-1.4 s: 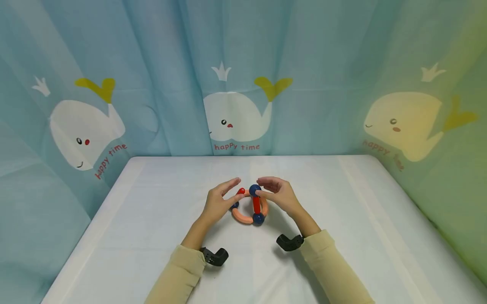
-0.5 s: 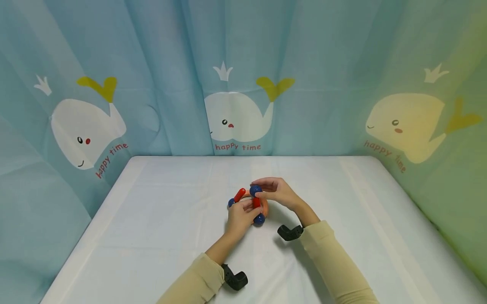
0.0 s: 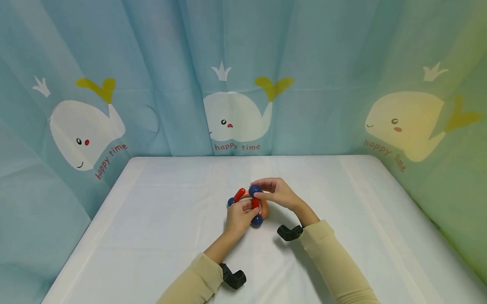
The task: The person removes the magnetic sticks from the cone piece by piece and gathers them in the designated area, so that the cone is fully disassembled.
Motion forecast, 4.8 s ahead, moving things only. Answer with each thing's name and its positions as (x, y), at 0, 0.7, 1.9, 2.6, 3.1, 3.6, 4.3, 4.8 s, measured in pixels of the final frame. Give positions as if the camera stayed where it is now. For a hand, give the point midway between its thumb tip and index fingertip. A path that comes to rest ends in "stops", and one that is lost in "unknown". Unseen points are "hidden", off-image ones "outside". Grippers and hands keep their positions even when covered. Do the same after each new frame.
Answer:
blue magnetic ball: (255, 191) (256, 191) (260, 192) (258, 192) (259, 187) (266, 178) (274, 180) (276, 180)
red magnetic stick: (255, 204) (252, 207) (241, 202) (245, 198) stops
red magnetic stick: (239, 195) (241, 193) (249, 188) stops
blue magnetic ball: (256, 221) (251, 223) (235, 215) stops
blue magnetic ball: (231, 203) (233, 199) (244, 189) stops
curved peach magnetic stick: (265, 210) (263, 214) (250, 219) stops
left hand: (269, 206) (266, 208) (253, 203) (270, 202) stops
right hand: (263, 191) (264, 189) (268, 190) (267, 190) (269, 185) (276, 178) (283, 177) (285, 179)

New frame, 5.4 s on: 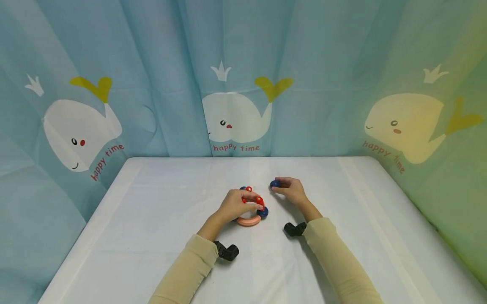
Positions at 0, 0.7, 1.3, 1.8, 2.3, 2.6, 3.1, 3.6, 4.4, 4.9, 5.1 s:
blue magnetic ball: (275, 185) (264, 185) stops
red magnetic stick: (244, 200) (240, 205) (239, 205) (238, 205) (238, 206) (238, 206) (239, 204) (239, 205) (242, 204) (270, 205) (278, 203)
blue magnetic ball: (243, 189) (243, 192) (242, 191) (237, 191) stops
blue magnetic ball: (263, 213) (263, 212) (262, 212) (260, 208) (260, 203) (261, 204) (260, 203) (261, 203) (260, 202) (258, 206) (259, 206)
left hand: (271, 203) (248, 212) stops
right hand: (283, 184) (288, 189) (290, 196) (279, 206) (255, 213) (249, 210) (246, 207) (247, 207) (251, 206) (276, 208) (284, 205)

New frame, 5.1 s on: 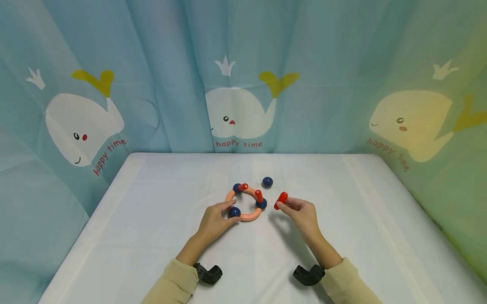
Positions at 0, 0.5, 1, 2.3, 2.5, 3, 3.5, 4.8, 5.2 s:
left hand: (248, 210) (247, 210) (248, 210) (248, 210) (248, 211) (245, 210) (248, 211) (250, 212) (254, 219)
right hand: (288, 203) (286, 202) (284, 201) (282, 203) (285, 201) (278, 206) (270, 212) (256, 206) (257, 205)

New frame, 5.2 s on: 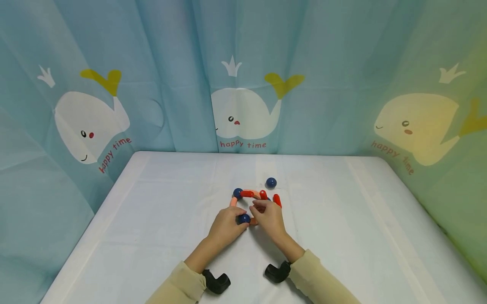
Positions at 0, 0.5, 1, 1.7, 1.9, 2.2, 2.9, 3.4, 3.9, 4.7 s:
red magnetic stick: (248, 193) (246, 198) (245, 199) (238, 196) (237, 196) (235, 195) (236, 195) (253, 196) (283, 198) (286, 203)
red magnetic stick: (263, 195) (262, 195) (262, 195) (255, 191) stops
blue magnetic ball: (243, 219) (250, 225) (251, 226) (246, 223) stops
blue magnetic ball: (237, 193) (235, 201) (234, 202) (227, 201) stops
blue magnetic ball: (269, 200) (266, 199) (266, 199) (259, 195) (259, 195) (259, 196) (260, 197) (258, 198) stops
curved peach magnetic stick: (253, 222) hidden hidden hidden hidden hidden hidden (256, 221) (259, 214) (260, 214)
curved peach magnetic stick: (233, 203) (233, 210) (238, 220) (233, 218) stops
curved peach magnetic stick: (256, 194) (250, 195) (251, 195) (246, 193) (246, 193) (245, 194) (246, 195) (241, 196) stops
left hand: (258, 219) (262, 228) (244, 203) (239, 200) stops
right hand: (260, 205) (259, 205) (253, 205) (242, 199) (242, 199) (240, 199) (241, 198) (257, 202) (288, 203) (297, 208)

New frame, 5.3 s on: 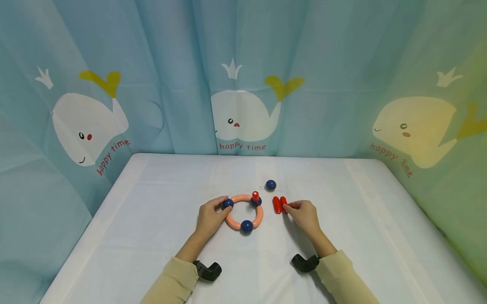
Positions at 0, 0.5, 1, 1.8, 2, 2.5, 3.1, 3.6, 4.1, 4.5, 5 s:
red magnetic stick: (255, 196) (255, 196) (254, 196) (254, 196) (255, 195) (255, 195) (262, 188) (275, 188) (292, 195) (295, 204) (293, 203)
left hand: (239, 202) (239, 203) (241, 198) (263, 197) (267, 198) stops
right hand: (295, 207) (294, 207) (296, 200) (270, 200) (265, 197) (263, 198) (269, 191) (283, 190) (300, 198) (303, 207) (302, 206)

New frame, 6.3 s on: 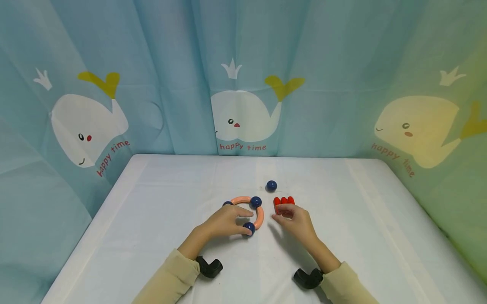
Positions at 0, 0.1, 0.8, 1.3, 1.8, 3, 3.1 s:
blue magnetic ball: (249, 229) (248, 229) (249, 228) (247, 229) (243, 231) (241, 236) (241, 236)
left hand: (262, 225) (261, 229) (263, 231) (260, 234) (257, 235) (268, 207) (268, 207)
right hand: (284, 213) (280, 216) (263, 227) (262, 230) (263, 232) (268, 218) (269, 218)

